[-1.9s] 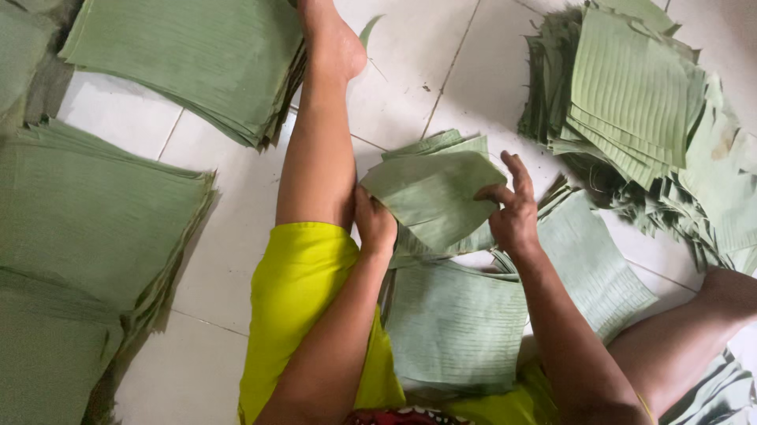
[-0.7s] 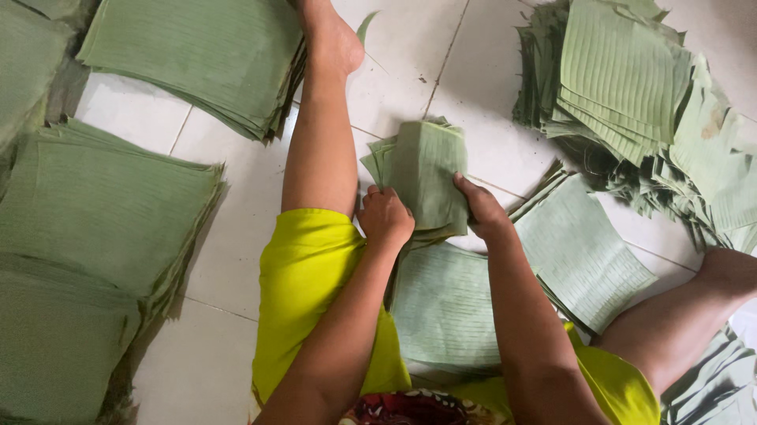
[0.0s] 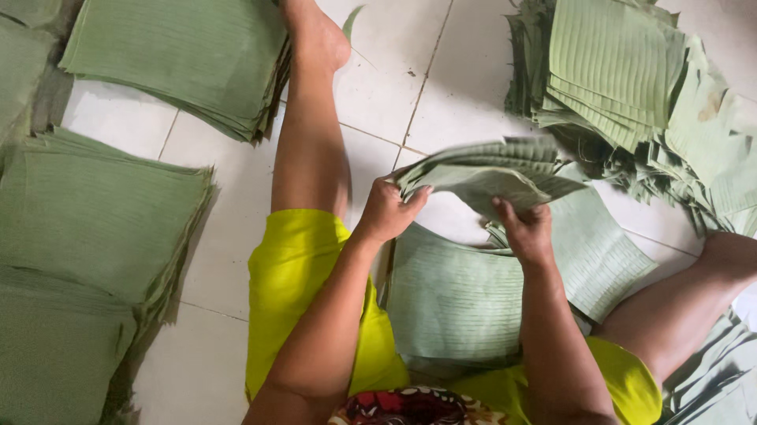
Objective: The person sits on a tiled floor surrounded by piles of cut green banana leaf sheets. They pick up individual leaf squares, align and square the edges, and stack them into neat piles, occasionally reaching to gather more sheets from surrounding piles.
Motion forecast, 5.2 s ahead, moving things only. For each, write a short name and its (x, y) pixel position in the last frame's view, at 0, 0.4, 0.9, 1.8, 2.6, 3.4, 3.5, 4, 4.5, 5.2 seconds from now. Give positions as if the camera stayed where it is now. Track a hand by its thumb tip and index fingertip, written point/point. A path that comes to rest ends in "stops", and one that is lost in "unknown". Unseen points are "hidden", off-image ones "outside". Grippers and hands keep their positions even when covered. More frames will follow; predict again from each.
loose bundle of banana leaf sheets: (487, 175) (480, 196) (477, 176) (405, 279) (45, 297) (32, 363) stops
thick stack of banana leaf squares: (455, 297) (455, 297) (455, 297) (455, 297) (455, 297) (455, 297) (455, 297) (456, 299) (452, 311) (523, 301)
left hand: (427, 191)/(428, 176) (422, 196)/(428, 177) (418, 189)/(421, 173) (345, 293)/(352, 265) (32, 343)/(2, 339) (326, 271)/(310, 241) (420, 261)/(420, 231) (464, 261)/(467, 241) (461, 279)/(462, 266) (475, 295)/(476, 251)
right hand: (496, 198)/(498, 185) (493, 183)/(495, 173) (485, 200)/(483, 193) (442, 285)/(437, 269) (430, 305)/(422, 286) (542, 284)/(545, 271) (525, 284)/(530, 273) (509, 285)/(514, 271) (535, 282)/(532, 269) (502, 309)/(522, 286)

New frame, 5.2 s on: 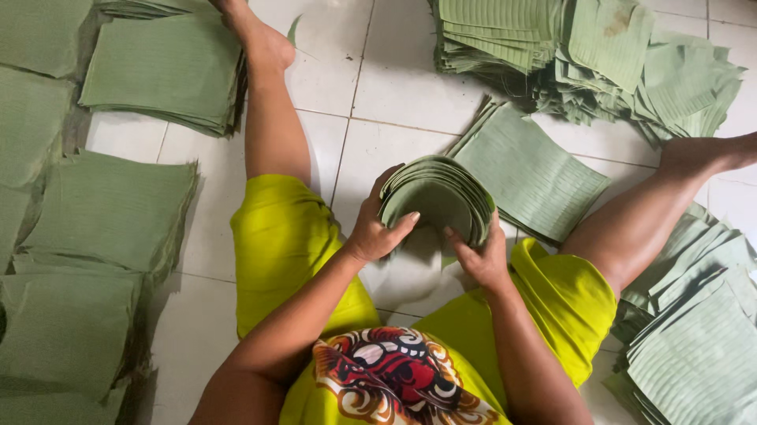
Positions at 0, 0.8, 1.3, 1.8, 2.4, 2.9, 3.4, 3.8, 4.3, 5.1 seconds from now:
thick stack of banana leaf squares: (435, 198) (455, 212) (451, 238) (431, 236) (332, 175) outside outside outside stops
stack of pale rectangular banana leaf sheets: (532, 171) (532, 171) (532, 171) (532, 171) (532, 171) (532, 171) (532, 171) (532, 171) (532, 171) (513, 192)
left hand: (410, 213)/(400, 173) (410, 213)/(412, 192) (405, 224)/(408, 220) (383, 224)/(389, 212) (271, 248)/(276, 237) outside outside outside (416, 217)/(417, 205) (489, 233)/(486, 232)
right hand: (450, 232)/(465, 209) (479, 225)/(480, 209) (502, 194)/(500, 186) (463, 239)/(461, 229) (352, 183)/(351, 165) unknown

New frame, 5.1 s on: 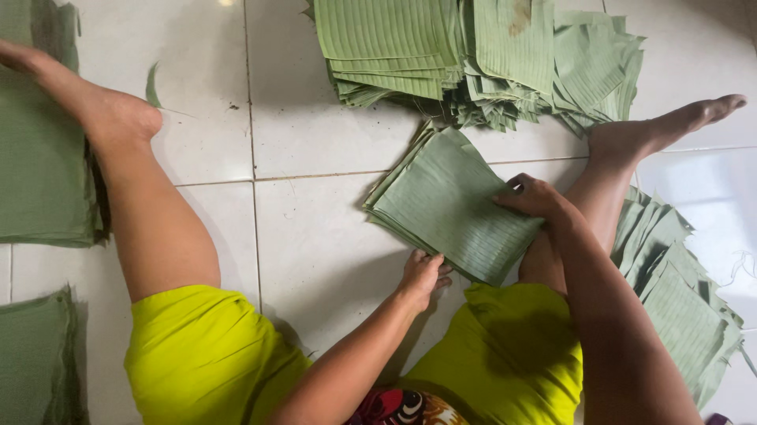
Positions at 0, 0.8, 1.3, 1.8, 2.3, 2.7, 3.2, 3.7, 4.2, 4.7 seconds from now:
stack of pale rectangular banana leaf sheets: (455, 207) (453, 343) (353, 259) (360, 282) (343, 272) (397, 271) (399, 294) (405, 298) (412, 309) (413, 303)
left hand: (442, 254)/(439, 250) (386, 307)/(390, 284) (325, 283)/(303, 248) (322, 302)/(313, 269) (310, 269)/(309, 252) (371, 340)/(349, 267) (334, 326)/(357, 270) (348, 300)/(347, 263) (360, 318)/(338, 291) (364, 292)/(354, 263)
right hand: (492, 202)/(508, 184) (555, 251)/(493, 230) (390, 271)/(397, 236) (389, 277)/(389, 259) (384, 282)/(387, 252) (419, 236)/(417, 229) (425, 243)/(416, 225) (427, 249)/(416, 233) (432, 254)/(421, 241) (432, 255)/(421, 243)

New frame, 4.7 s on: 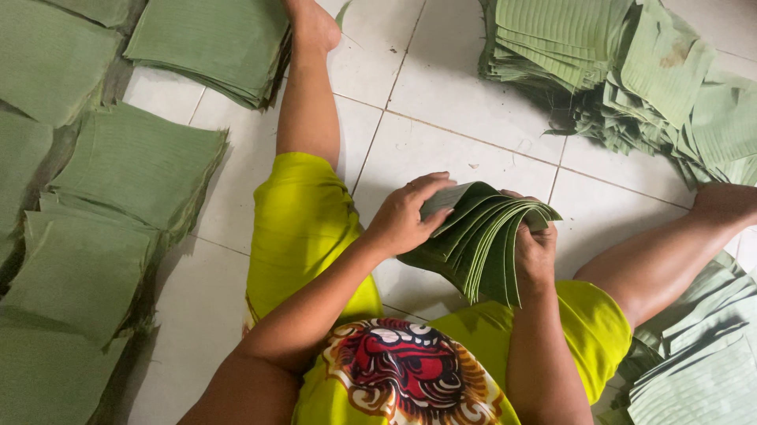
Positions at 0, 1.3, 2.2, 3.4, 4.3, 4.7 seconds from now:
stack of pale rectangular banana leaf sheets: (485, 238) (486, 237) (484, 238) (476, 219) (466, 213) (455, 202)
left hand: (450, 211)/(453, 183) (442, 224)/(454, 180) (427, 188)/(448, 170) (438, 255)/(434, 183) (454, 265)/(436, 199) (425, 195)/(425, 181)
right hand: (514, 212)/(508, 201) (521, 221)/(523, 215) (520, 219)/(522, 210) (504, 205)/(507, 201) (486, 208)/(493, 202) (490, 210)/(491, 197)

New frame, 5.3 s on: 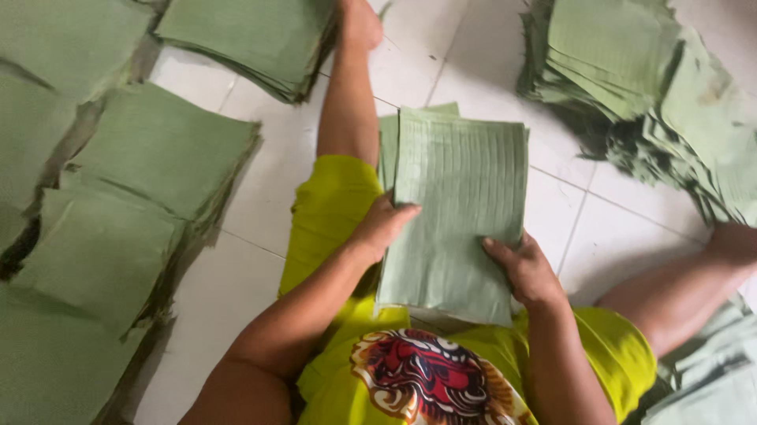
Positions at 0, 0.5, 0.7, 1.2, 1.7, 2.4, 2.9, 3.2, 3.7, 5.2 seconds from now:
stack of pale rectangular banana leaf sheets: (455, 215) (296, 115) (218, 3) outside outside outside outside stops
small dark banana leaf sheet: hidden hidden hidden hidden hidden hidden hidden hidden (408, 179) (302, 265)
banana leaf sheet with brown spots: (396, 136) (396, 136) (396, 136) (396, 136) (396, 136) (396, 136) (396, 136) (396, 136) (420, 167) (404, 226)
left hand: (417, 207)/(419, 200) (288, 136)/(285, 123) (227, 57)/(215, 44) (238, 37)/(218, 37) (230, 20)/(211, 14) outside outside (356, 122)/(349, 104) (407, 173)/(388, 150) (285, 253)/(292, 239)
right hand: (491, 242)/(490, 226) (418, 212)/(410, 207) (428, 210)/(420, 208) (471, 189)/(470, 186) (471, 193)/(476, 178) (473, 203)/(477, 189) (471, 195)/(471, 184) (475, 182)/(496, 170) (443, 176)/(467, 170) (460, 225)/(455, 211)

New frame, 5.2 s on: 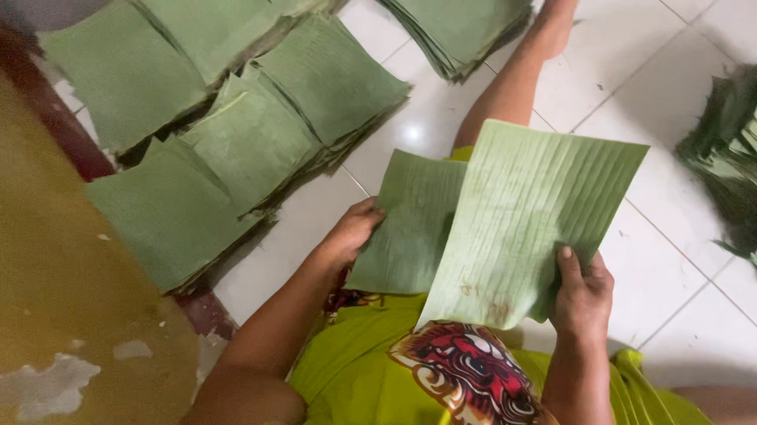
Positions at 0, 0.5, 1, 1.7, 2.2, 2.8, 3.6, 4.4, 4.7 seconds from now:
small dark banana leaf sheet: (408, 224) (180, 199) (170, 204) (170, 204) (170, 204) (170, 204) hidden hidden hidden
banana leaf sheet with brown spots: (530, 227) (545, 225) (560, 223) (360, 72) (340, 86) (337, 81) stops
left hand: (383, 210)/(391, 202) (146, 205)/(138, 197) (166, 195)/(125, 167) (315, 67)/(313, 53) (307, 64)/(266, 49) (568, 292)/(601, 249) (527, 199)/(529, 183) (536, 196)/(538, 182) (559, 198)/(567, 159)

